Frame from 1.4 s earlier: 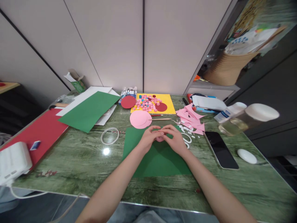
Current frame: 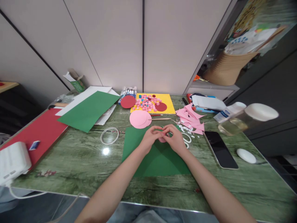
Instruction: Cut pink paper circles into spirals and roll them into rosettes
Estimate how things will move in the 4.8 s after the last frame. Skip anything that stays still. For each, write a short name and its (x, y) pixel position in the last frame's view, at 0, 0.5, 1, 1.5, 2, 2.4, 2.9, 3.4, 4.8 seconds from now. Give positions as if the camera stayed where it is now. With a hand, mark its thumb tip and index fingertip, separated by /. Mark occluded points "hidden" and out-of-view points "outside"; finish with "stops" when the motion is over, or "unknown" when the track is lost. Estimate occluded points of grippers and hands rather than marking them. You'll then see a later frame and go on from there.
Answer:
right hand: (162, 134)/(164, 135) (162, 134)/(161, 132) (162, 134)/(160, 133) (162, 135)/(163, 135) (161, 134)/(158, 133) (162, 134)/(162, 134) (161, 135)/(158, 133) (162, 134)/(162, 133) (162, 135)/(162, 134)

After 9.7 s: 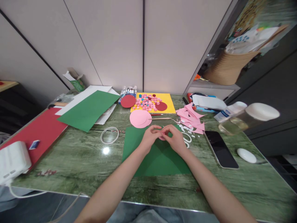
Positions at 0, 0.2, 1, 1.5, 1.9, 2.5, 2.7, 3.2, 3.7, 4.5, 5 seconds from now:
pink paper spiral rosette: (162, 136) (162, 136) (161, 138) (163, 138) (159, 136) (162, 136) (161, 135) (157, 140) (160, 135) (159, 137) (157, 137)
left hand: (164, 134)/(161, 129) (164, 134)/(160, 128) (162, 135)/(161, 129) (164, 135)/(162, 130) (161, 134)/(160, 128) (163, 132)/(160, 127) (162, 131)/(158, 126) (160, 139)/(160, 131) (161, 131)/(158, 125) (164, 136)/(161, 129) (161, 136)/(159, 129)
right hand: (162, 134)/(163, 134) (162, 134)/(162, 133) (161, 136)/(159, 134) (162, 134)/(162, 135) (161, 135)/(158, 132) (163, 133)/(162, 132) (163, 133)/(161, 130) (159, 139)/(157, 137) (162, 134)/(159, 130) (161, 136)/(162, 136) (160, 137)/(157, 135)

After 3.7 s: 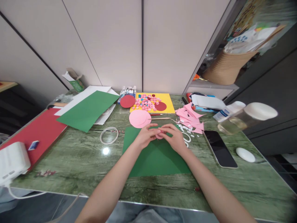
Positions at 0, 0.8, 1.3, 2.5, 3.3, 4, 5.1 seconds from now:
right hand: (161, 134)/(158, 130) (160, 136)/(161, 136) (159, 137)/(156, 134) (160, 135)/(159, 133) (161, 132)/(162, 133) stops

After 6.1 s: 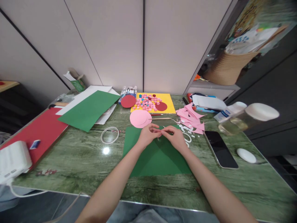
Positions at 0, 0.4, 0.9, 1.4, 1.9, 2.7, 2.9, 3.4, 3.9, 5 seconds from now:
pink paper spiral rosette: (159, 133) (158, 134) (159, 139) (160, 135) (158, 140) (161, 136) (159, 138) (160, 137) (158, 140) (157, 140)
left hand: (162, 134)/(159, 128) (161, 131)/(157, 126) (160, 137)/(159, 131) (162, 131)/(158, 126) (159, 140)/(160, 130) (162, 133)/(160, 127) (159, 137)/(160, 129) stops
right hand: (162, 132)/(161, 133) (160, 135)/(158, 131) (160, 138)/(157, 136) (162, 134)/(160, 130) (159, 139)/(157, 137) (162, 135)/(161, 132) (160, 137)/(158, 135) stops

